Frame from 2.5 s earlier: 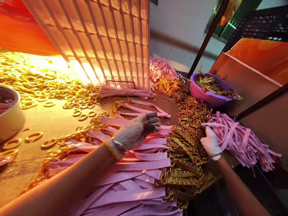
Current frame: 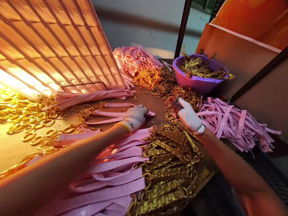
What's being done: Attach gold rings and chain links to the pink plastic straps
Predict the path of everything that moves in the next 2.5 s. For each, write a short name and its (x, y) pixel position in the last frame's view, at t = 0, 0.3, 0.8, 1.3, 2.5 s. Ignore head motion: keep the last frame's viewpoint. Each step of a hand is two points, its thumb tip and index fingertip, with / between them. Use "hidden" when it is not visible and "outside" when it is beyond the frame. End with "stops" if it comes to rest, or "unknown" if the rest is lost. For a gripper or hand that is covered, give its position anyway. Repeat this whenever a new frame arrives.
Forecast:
pink plastic strap with gold rings: (116, 119) (119, 113) (80, 143) (82, 154) (116, 143)
gold chain piece: (171, 103) (154, 111) (128, 128) (136, 129) (157, 131)
left hand: (147, 117)/(148, 116) (139, 114)/(136, 114) (119, 128)/(122, 133) (126, 138)/(131, 142) unknown
right hand: (173, 99)/(167, 102) (153, 113)/(150, 115) (137, 135)/(131, 131) (143, 135)/(135, 128) (156, 128)/(161, 126)

